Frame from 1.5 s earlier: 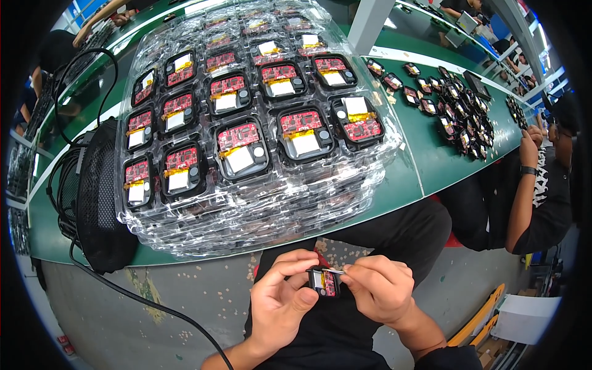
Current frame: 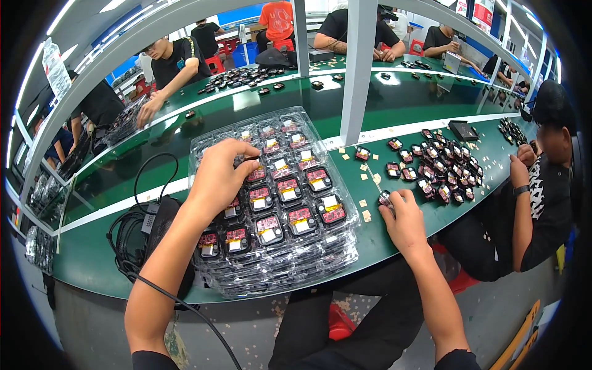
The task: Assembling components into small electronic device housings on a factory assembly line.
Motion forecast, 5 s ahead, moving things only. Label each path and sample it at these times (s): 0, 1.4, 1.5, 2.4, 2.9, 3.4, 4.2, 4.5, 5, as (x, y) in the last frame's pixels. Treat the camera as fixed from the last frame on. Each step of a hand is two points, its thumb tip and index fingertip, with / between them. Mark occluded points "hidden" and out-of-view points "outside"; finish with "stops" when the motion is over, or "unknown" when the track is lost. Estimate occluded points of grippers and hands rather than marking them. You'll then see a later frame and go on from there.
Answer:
black device housing with red circuit board: (386, 199) (317, 311) (318, 311) (312, 315) (310, 318) (310, 318) (267, 284) (267, 194) (286, 152)
metal tweezers: (377, 185) (341, 304) (342, 304) (325, 309) (323, 311) (325, 311) (395, 195) (387, 193) (387, 195)
left hand: (255, 167)/(254, 156) (322, 326)/(313, 297) (322, 325)/(312, 296) (317, 330)/(303, 301) (315, 333)/(303, 304) (315, 332)/(305, 302) (276, 303)/(272, 257) (275, 192)/(285, 171) (289, 159)/(289, 148)
right hand: (383, 208)/(390, 202) (347, 310)/(341, 299) (346, 309)/(342, 299) (340, 312)/(333, 306) (336, 315)/(331, 306) (337, 314)/(330, 307) (401, 199)/(400, 191) (393, 197)/(393, 190) (392, 201)/(391, 193)

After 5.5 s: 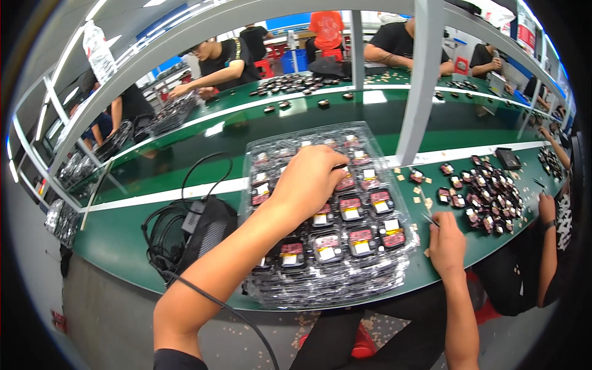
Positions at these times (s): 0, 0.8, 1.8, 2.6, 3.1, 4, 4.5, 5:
black device housing with red circuit board: hidden hidden (359, 347) (320, 362) (297, 360) (317, 337) (318, 339) (323, 339)
metal tweezers: (432, 221) (413, 181) hidden outside (323, 348) (335, 333) (337, 334) (356, 338)
left hand: (343, 175)/(342, 162) (337, 175)/(337, 172) (361, 357)/(359, 329) (320, 365)/(323, 345) (293, 368)/(292, 342) (317, 352)/(314, 324) (320, 353)/(317, 325) (333, 355)/(321, 329)
right hand: (432, 227)/(435, 219) (415, 185)/(418, 177) (362, 359)/(374, 336) outside/(332, 367) (342, 353)/(330, 351) (349, 335)/(341, 329) (348, 336)/(340, 330) (357, 340)/(357, 331)

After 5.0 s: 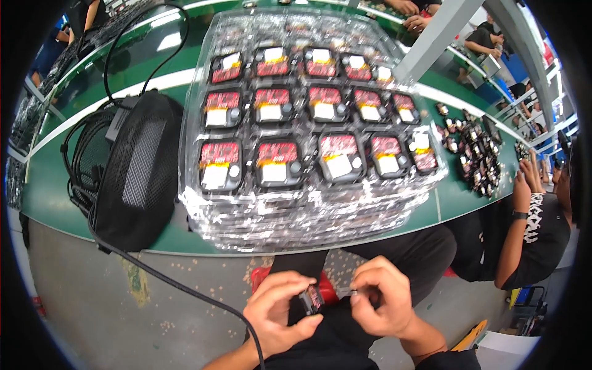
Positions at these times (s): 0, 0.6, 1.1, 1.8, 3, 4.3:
black device housing with red circuit board: (312, 299) (403, 72) (387, 73) stops
black device housing with red circuit board: hidden hidden hidden (435, 142) (331, 303) (329, 285)
metal tweezers: (350, 293) (425, 92) hidden hidden (366, 324) (340, 280)
left hand: (322, 317)/(307, 283) (344, 318)/(334, 307) (332, 306)/(333, 294) (326, 303)/(332, 296) (314, 303)/(338, 283) (332, 305)/(321, 266)
right hand: (350, 296)/(353, 285) (415, 94)/(414, 79) (431, 113)/(394, 83) (427, 158)/(435, 157) (353, 304)/(345, 294) (345, 287)/(345, 274)

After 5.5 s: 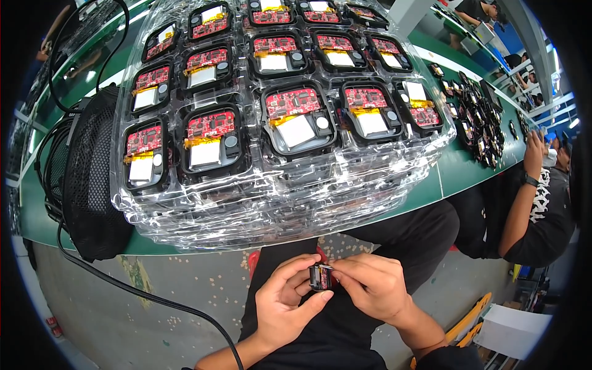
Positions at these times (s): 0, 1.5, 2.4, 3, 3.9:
black device housing with red circuit board: (321, 277) (321, 273) (322, 273) (324, 273) (348, 307)
left hand: (329, 295)/(311, 258) (328, 292)/(313, 256) (329, 292)/(314, 257) (331, 291)/(314, 256) (343, 302)/(326, 291)
right hand: (339, 273)/(334, 262) (343, 272)/(338, 261) (344, 273)/(339, 263) (348, 276)/(338, 260) (337, 313)/(345, 294)

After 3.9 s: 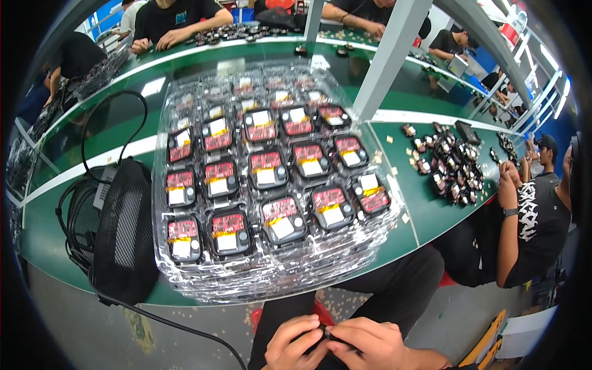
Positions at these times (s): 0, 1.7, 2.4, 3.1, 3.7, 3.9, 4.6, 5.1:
black device housing with red circuit board: (325, 331) (320, 87) stops
black device housing with red circuit board: hidden (408, 183) (332, 328) (315, 316) stops
metal tweezers: hidden hidden (371, 338) (335, 312) (329, 310) stops
left hand: (335, 340)/(318, 329) (308, 331)/(304, 318) (320, 333)/(327, 305) (314, 328)/(306, 300) (317, 330)/(308, 301) (316, 328)/(307, 300) (318, 331)/(307, 303) (324, 332)/(307, 304)
right hand: (329, 347)/(332, 331) (411, 195)/(418, 183) (343, 338)/(342, 318) (339, 317)/(335, 297) (340, 314)/(336, 303) stops

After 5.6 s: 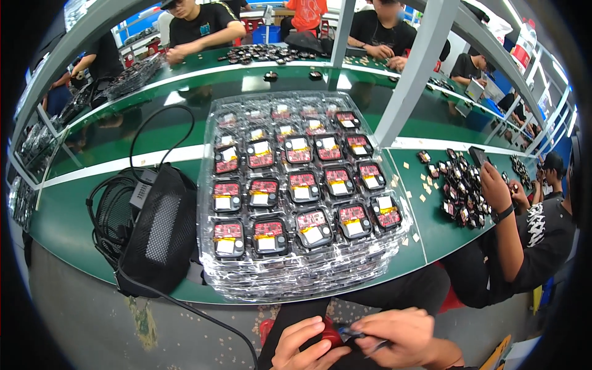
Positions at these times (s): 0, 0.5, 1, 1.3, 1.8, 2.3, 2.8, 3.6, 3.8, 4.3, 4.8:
black device housing with red circuit board: (347, 332) (319, 121) stops
black device housing with red circuit board: hidden hidden hidden hidden hidden hidden hidden (424, 227) (425, 228) (361, 327) (324, 331)
metal tweezers: (375, 348) (317, 120) (371, 155) (393, 171) (418, 190) (428, 196) (426, 202) (415, 262) (408, 284) (381, 347) (344, 333)
left hand: (347, 346)/(328, 339) (355, 361)/(351, 349) (349, 348)/(348, 335) (351, 349)/(350, 335) (341, 344)/(340, 330) (346, 343)/(346, 329) (346, 341)/(347, 328) (351, 342)/(353, 329) (343, 343)/(342, 331) (351, 347)/(339, 321) (341, 349)/(322, 317)
right hand: (354, 342)/(361, 326) (337, 126)/(327, 123) (368, 148)/(328, 126) (382, 120)/(356, 95) (418, 193)/(423, 181) (432, 198)/(437, 185) (428, 205)/(429, 193) (417, 238)/(424, 211) (414, 237)/(427, 208) (350, 352)/(366, 307) (327, 350)/(337, 321)

